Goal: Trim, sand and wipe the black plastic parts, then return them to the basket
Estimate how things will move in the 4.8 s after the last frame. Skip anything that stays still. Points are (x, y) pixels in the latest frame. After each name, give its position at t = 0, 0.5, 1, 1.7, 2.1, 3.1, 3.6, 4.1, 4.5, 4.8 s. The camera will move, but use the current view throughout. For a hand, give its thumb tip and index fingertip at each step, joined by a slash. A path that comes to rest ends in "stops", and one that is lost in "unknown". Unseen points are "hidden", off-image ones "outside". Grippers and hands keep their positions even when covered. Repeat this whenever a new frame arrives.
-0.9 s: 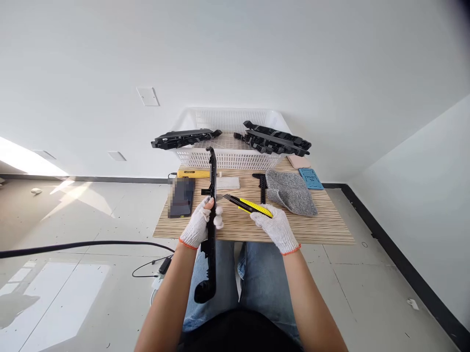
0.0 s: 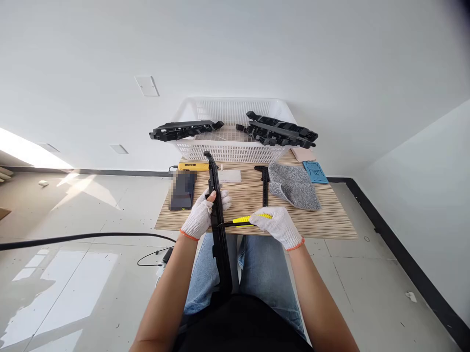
yellow and black utility knife: (246, 221) (247, 223) (250, 223) (252, 218) (252, 216) (249, 217) (247, 218) (251, 220) (252, 217) (252, 213)
right hand: (250, 214)/(253, 219) (251, 217)/(253, 221) (252, 221)/(254, 223) (253, 220)/(256, 224) (254, 219)/(256, 223) (251, 215)/(254, 218) (248, 228)/(248, 214) (253, 225)/(252, 216) stops

